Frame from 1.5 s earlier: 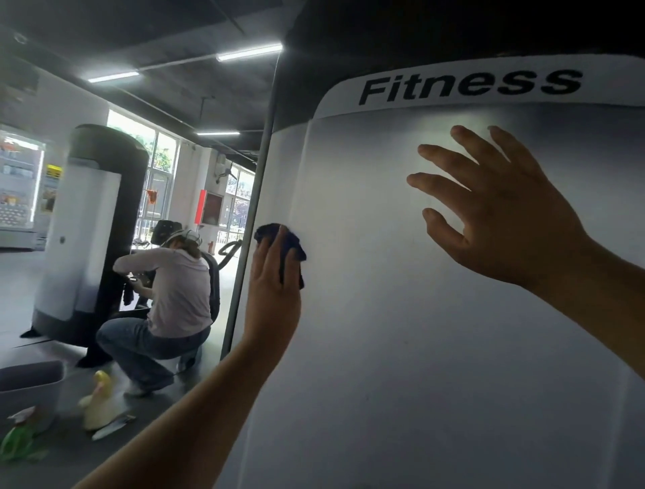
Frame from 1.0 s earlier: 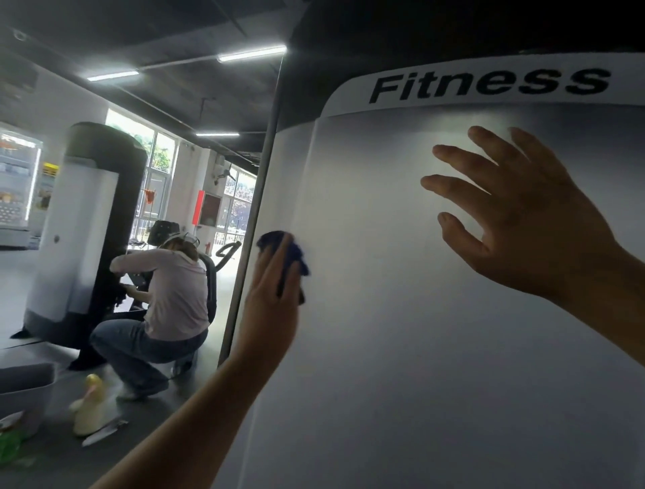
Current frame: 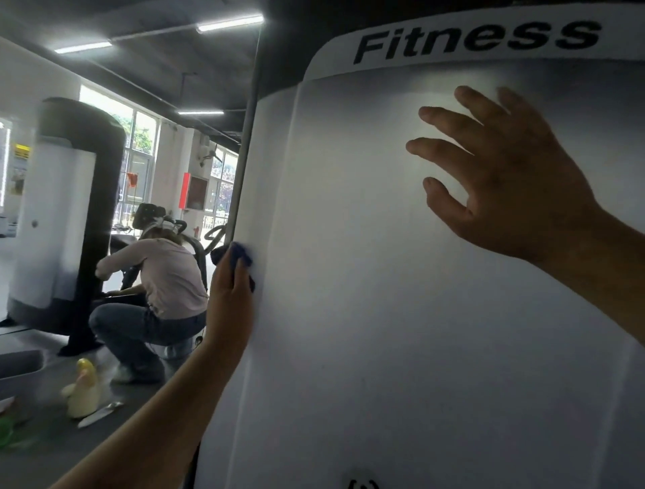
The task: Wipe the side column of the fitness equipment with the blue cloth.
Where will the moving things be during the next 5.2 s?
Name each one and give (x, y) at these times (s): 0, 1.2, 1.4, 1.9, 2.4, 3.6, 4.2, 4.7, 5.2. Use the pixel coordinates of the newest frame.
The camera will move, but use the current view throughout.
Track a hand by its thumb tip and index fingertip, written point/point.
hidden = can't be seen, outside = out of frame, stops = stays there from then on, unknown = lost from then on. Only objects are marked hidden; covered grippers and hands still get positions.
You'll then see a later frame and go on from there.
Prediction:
blue cleaning cloth: (235, 262) (238, 307) (297, 321) (226, 304) (235, 301) (394, 333) (438, 358) (449, 360) (440, 373)
left hand: (242, 259)/(250, 250) (253, 318)/(240, 291) (310, 347)/(307, 302) (232, 300)/(229, 283) (245, 301)/(236, 283) (416, 365)/(397, 313) (463, 392)/(451, 336) (472, 395)/(453, 340) (456, 408)/(450, 353)
right hand: (431, 173)/(423, 134) (351, 378)/(332, 331) (350, 380)/(330, 330) (350, 379)/(333, 332) (351, 367)/(336, 330) (378, 260)/(363, 224) stops

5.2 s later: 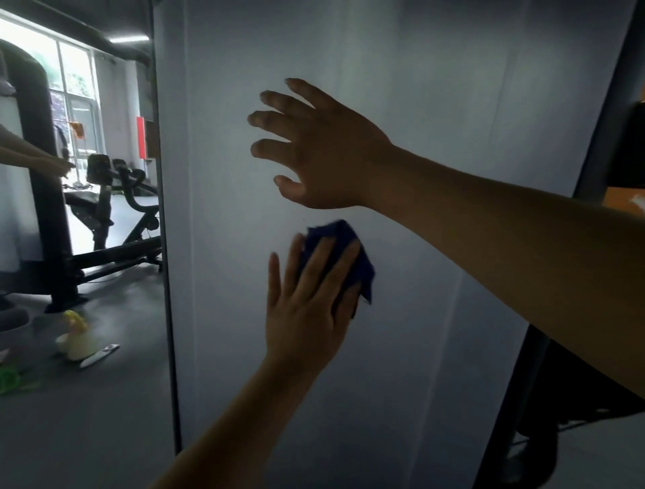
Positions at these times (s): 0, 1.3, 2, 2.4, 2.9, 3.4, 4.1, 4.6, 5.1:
blue cleaning cloth: (338, 260) (180, 255) (380, 234) (385, 241) (409, 204) (435, 200) (439, 268) (459, 214) (492, 182)
left hand: (350, 285)/(345, 243) (188, 252)/(177, 235) (387, 242)/(364, 193) (412, 266)/(375, 193) (374, 279)/(353, 202) (389, 198)/(386, 149) (423, 182)/(427, 130) stops
right hand: (274, 170)/(259, 136) (268, 168)/(258, 138) (366, 236)/(368, 171) (398, 234)/(392, 183) (405, 221)/(402, 174) (422, 216)/(412, 185) (441, 285)/(416, 265) (457, 241)/(437, 216) (481, 203)/(465, 175)

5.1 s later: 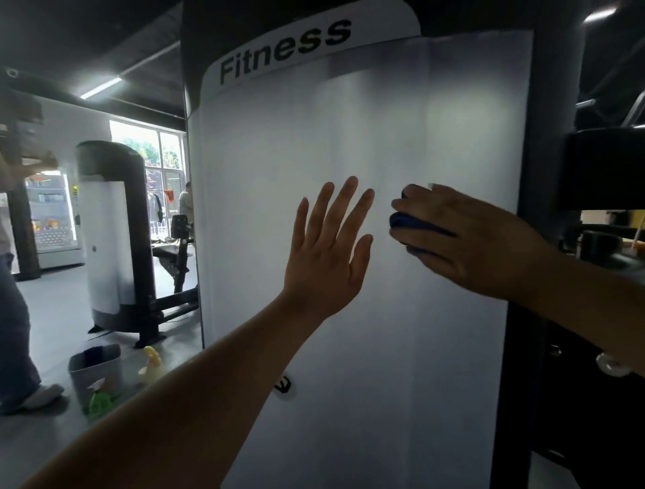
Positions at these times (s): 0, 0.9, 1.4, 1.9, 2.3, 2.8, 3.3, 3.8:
blue cleaning cloth: (417, 224) (465, 215) (487, 239) (511, 267) (539, 255) (530, 289) (531, 311) (541, 329)
left hand: (362, 232)/(358, 191) (405, 217)/(408, 171) (442, 213)/(438, 167) (460, 230)/(459, 182) (512, 237)/(519, 175) (513, 236)/(522, 174) (510, 240)/(530, 185) (526, 275)/(550, 242)
right hand: (410, 243)/(394, 220) (452, 235)/(435, 207) (472, 256)/(466, 223) (495, 275)/(505, 235) (514, 270)/(537, 232) (508, 296)/(529, 260) (509, 318)/(539, 284) (520, 326)/(564, 300)

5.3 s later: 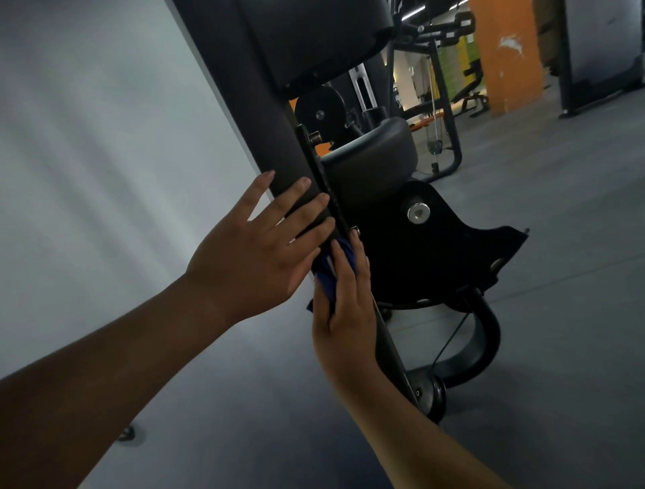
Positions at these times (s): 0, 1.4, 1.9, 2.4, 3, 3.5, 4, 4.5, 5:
blue cleaning cloth: (334, 268) (208, 312) (191, 328) (212, 328) (213, 325) (185, 375) (116, 384) (39, 332) (57, 364)
left hand: (314, 249)/(325, 208) (159, 250)/(161, 197) (152, 253)/(148, 199) (134, 288)/(97, 240) (111, 351)/(55, 321) (102, 362)/(34, 337) (63, 370)/outside (20, 383)/outside (32, 383)/outside
right hand: (320, 280)/(337, 241) (195, 332)/(189, 291) (191, 349)/(164, 320) (219, 343)/(183, 313) (222, 347)/(180, 331) (197, 394)/(165, 387) (128, 398)/(93, 397) (41, 353)/outside (58, 391)/(22, 370)

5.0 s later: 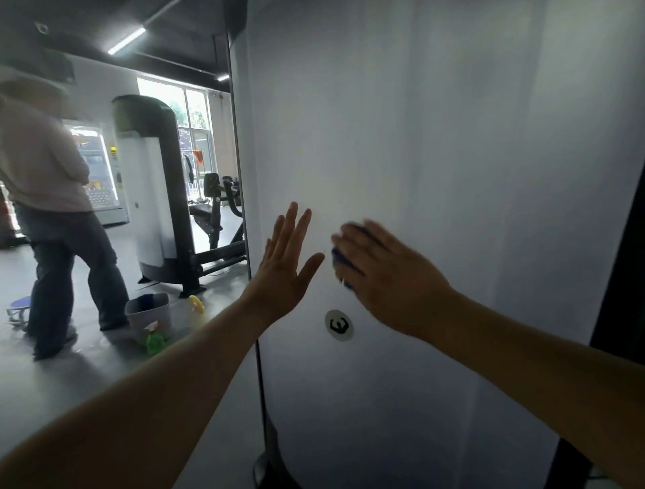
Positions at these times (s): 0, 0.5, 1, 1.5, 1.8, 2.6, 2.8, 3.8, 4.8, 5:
blue cleaning cloth: (355, 255) (332, 291) (297, 261) (281, 241) (267, 276) (243, 239) (241, 255) (280, 305) (351, 297) (364, 329)
left hand: (320, 255)/(305, 212) (301, 263)/(287, 225) (284, 275)/(266, 242) (268, 276)/(252, 252) (263, 284)/(251, 262) (264, 296)/(246, 279) (262, 296)/(246, 280) (271, 304)/(257, 274) (311, 299)/(297, 266) (343, 297)/(340, 259)
right hand: (349, 273)/(334, 245) (339, 308)/(316, 292) (302, 265)/(289, 253) (283, 250)/(270, 229) (271, 286)/(257, 270) (239, 251)/(232, 236) (236, 271)/(233, 256) (288, 318)/(272, 305) (363, 318)/(332, 292) (379, 348)/(344, 329)

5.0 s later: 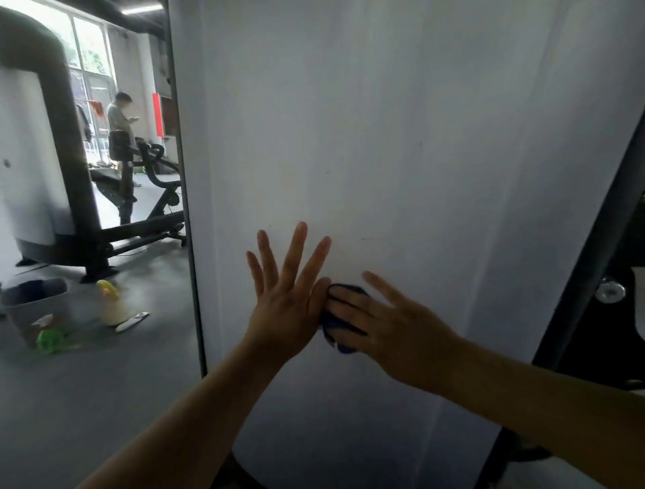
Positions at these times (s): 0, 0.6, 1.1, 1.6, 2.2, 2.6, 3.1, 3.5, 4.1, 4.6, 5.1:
blue cleaning cloth: (346, 318) (358, 305) (365, 323) (405, 310) (417, 349) (438, 355) (490, 330) (511, 365) (576, 336) (586, 340) (576, 361)
left hand: (322, 283)/(318, 241) (325, 285)/(318, 239) (328, 283)/(319, 239) (377, 273)/(367, 220) (378, 275)/(368, 220) (416, 281)/(405, 225) (472, 280)/(467, 221) (490, 290)/(522, 240) (562, 324)/(603, 287) (614, 305)/(632, 265) (610, 312)/(630, 278)
right hand: (362, 336)/(324, 318) (371, 328)/(339, 301) (379, 341)/(345, 322) (420, 331)/(390, 310) (430, 368)/(400, 347) (449, 379)/(424, 355) (472, 347)/(493, 308) (486, 369)/(535, 340) (559, 339)/(587, 319) (568, 347)/(568, 332) (573, 364)/(577, 346)

